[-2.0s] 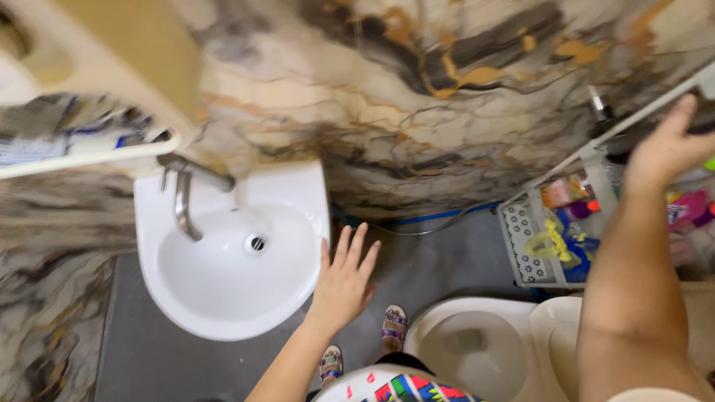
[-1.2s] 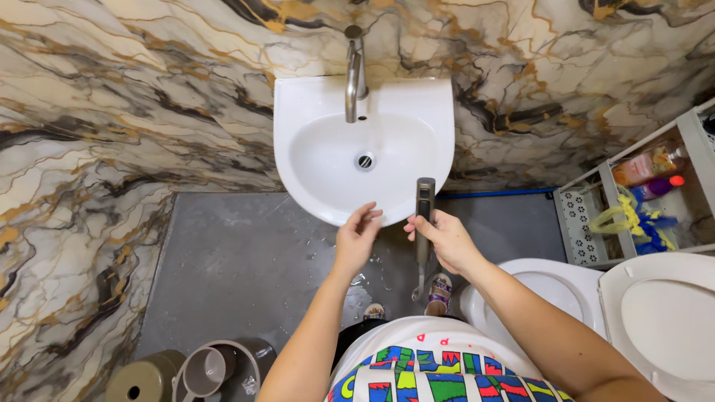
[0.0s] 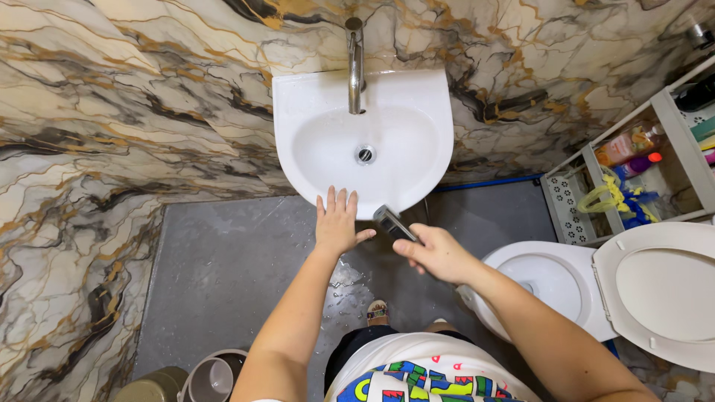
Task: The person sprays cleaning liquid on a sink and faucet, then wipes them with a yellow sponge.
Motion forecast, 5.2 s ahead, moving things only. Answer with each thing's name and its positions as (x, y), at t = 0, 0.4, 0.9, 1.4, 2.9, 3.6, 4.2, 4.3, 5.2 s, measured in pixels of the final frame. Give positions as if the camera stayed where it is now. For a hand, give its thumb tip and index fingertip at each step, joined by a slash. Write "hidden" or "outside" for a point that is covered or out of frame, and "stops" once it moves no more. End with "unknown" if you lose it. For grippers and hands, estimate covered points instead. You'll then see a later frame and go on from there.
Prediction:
dark handheld bidet sprayer: (400, 230) (406, 208) (313, 215) (284, 175) (484, 194) (430, 213) (413, 189) (409, 175) (412, 213)
left hand: (374, 235)/(352, 192) (367, 236)/(350, 195) (322, 193)/(300, 163) (307, 148)/(284, 118) (443, 179)/(448, 148) (400, 180)/(363, 156) (381, 148)/(375, 149) (364, 120)/(372, 127) (349, 173)/(345, 173)
right hand: (396, 245)/(409, 253) (399, 223)/(417, 228) (310, 232)/(322, 234) (274, 187)/(295, 194) (492, 188)/(487, 199) (442, 222)/(445, 223) (426, 203)/(428, 188) (425, 191)/(425, 173) (422, 225)/(432, 218)

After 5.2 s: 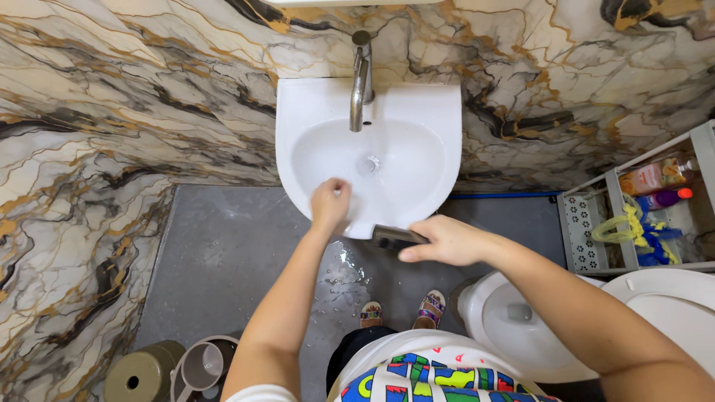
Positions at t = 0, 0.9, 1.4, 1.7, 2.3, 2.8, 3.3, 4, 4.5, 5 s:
dark handheld bidet sprayer: (400, 238) (390, 260) (450, 248) (539, 206) outside outside outside stops
round metal drain stopper: (369, 164) (369, 164) (352, 163) (359, 167) (374, 176) stops
left hand: (346, 186)/(343, 184) (387, 223)/(389, 236) (374, 189)/(350, 168) (378, 170)/(353, 143) (618, 195)/(629, 168) (645, 208)/(654, 186) (649, 223)/(660, 203) (632, 241)/(644, 228) (630, 239)/(642, 226) (627, 234)/(637, 224)
right hand: (403, 257)/(417, 248) (385, 280)/(399, 277) (439, 262)/(437, 249) (529, 216)/(527, 201) outside outside outside outside outside outside

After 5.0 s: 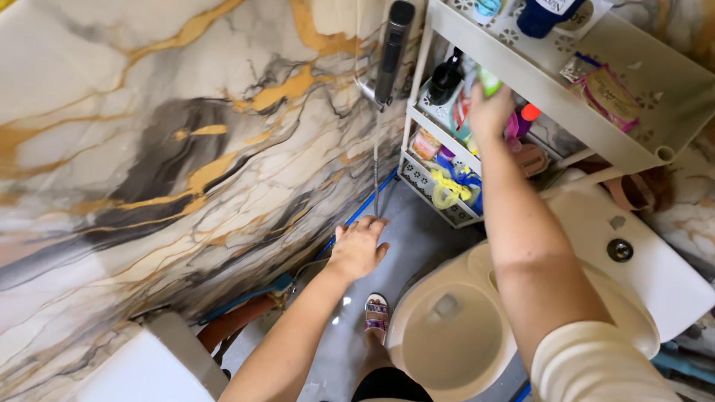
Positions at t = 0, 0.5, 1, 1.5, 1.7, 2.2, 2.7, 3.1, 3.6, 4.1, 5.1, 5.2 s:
spray bottle with green trigger: (474, 106) (385, 257) (317, 388) outside outside outside (357, 341) (395, 259) (398, 243) (350, 349) outside outside
left hand: (385, 249)/(386, 223) (404, 286)/(345, 218) outside/(278, 368) outside outside outside (377, 364)/(340, 298) (412, 301)/(372, 236) (416, 284)/(376, 221) (373, 366)/(342, 302) outside outside
right hand: (477, 83)/(494, 71) (407, 238)/(447, 218) (335, 309)/(337, 291) (316, 338)/(319, 302) (321, 368)/(320, 333) outside/(305, 377) (464, 167)/(494, 98) (486, 116)/(513, 44) (512, 70)/(508, 35) (357, 368)/(335, 301) outside outside

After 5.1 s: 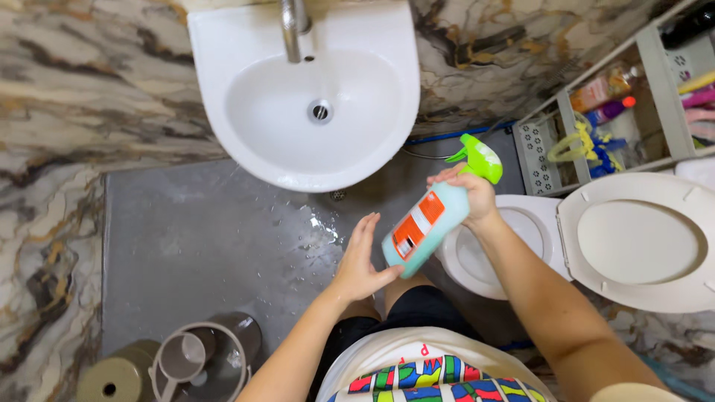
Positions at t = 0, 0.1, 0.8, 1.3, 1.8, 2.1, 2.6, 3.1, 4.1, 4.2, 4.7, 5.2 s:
spray bottle with green trigger: (433, 220) (410, 222) (303, 275) (290, 263) (295, 235) (298, 250) (276, 248) (344, 169) (414, 73) (406, 65) (388, 133) (431, 153)
yellow and green sponge: hidden hidden (310, 172) (310, 172) (319, 200) (324, 217) (369, 55) (382, 23) stops
left hand: (399, 272)/(373, 215) (397, 282)/(363, 225) (323, 276)/(284, 272) (314, 263)/(274, 258) (320, 241)/(281, 227) (326, 251)/(290, 239) (314, 257)/(264, 230) (371, 210)/(329, 157) (393, 141)/(382, 94) (368, 158)/(348, 118) (286, 187)/(258, 162) (348, 148)/(319, 124)
right hand: (455, 182)/(454, 179) (428, 189)/(428, 185) (314, 202)/(323, 201) (323, 180)/(331, 185) (326, 193)/(331, 196) (333, 229)/(335, 221) (389, 43)/(384, 34) (361, 209)/(316, 144) (366, 48)/(358, 12) (355, 41)/(348, 10) (340, 108)/(334, 89) (408, 130)/(404, 94)

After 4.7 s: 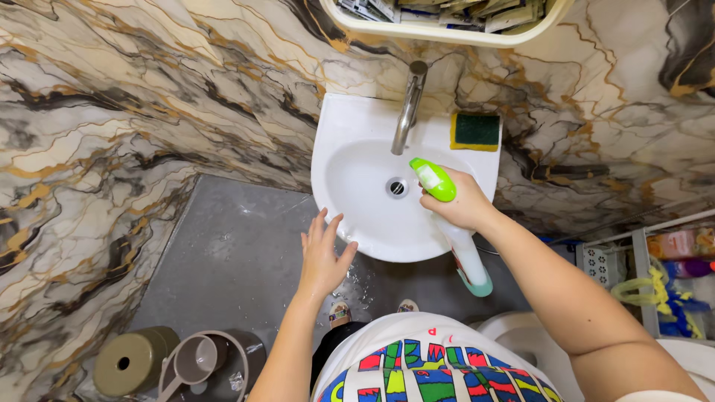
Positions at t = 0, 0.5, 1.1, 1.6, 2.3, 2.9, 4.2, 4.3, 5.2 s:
spray bottle with green trigger: (458, 234) (492, 267) (511, 293) (425, 255) (384, 222) (471, 216) (541, 238) (543, 240) (511, 290)
left hand: (354, 245)/(339, 217) (413, 223)/(394, 192) (419, 215)/(398, 195) (328, 233)/(316, 217) (307, 251)/(300, 235) (326, 249)/(320, 229) (354, 226)/(344, 205) (352, 223)/(340, 202) (341, 244)/(319, 235)
right hand: (424, 201)/(423, 183) (477, 239)/(483, 209) (490, 264)/(494, 238) (395, 225)/(398, 207) (345, 184)/(359, 167) (461, 169)/(474, 159) (541, 195)/(534, 174) (536, 196)/(530, 178) (522, 261)/(532, 246)

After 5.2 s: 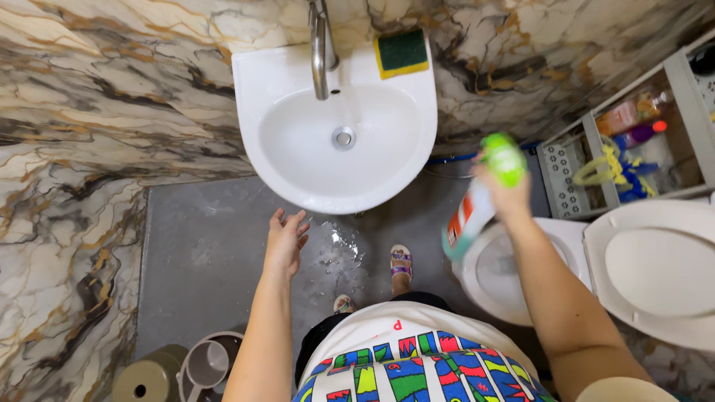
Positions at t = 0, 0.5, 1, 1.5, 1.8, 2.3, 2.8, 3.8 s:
spray bottle with green trigger: (477, 204) (488, 228) (404, 293) (361, 294) (310, 280) (365, 267) (395, 239) (425, 205)
left hand: (302, 213)/(280, 211) (260, 268)/(248, 258) (271, 274)/(265, 262) (278, 284)/(273, 272) (269, 287)/(263, 275) (244, 295)/(241, 284) (247, 277)/(246, 267) (259, 250)/(255, 239)
right hand: (480, 174)/(486, 156) (543, 226)/(541, 221) (394, 266)/(395, 246) (340, 274)/(345, 254) (286, 268)/(288, 246) (324, 236)/(325, 214) (359, 202)/(357, 195) (392, 173)/(388, 157)

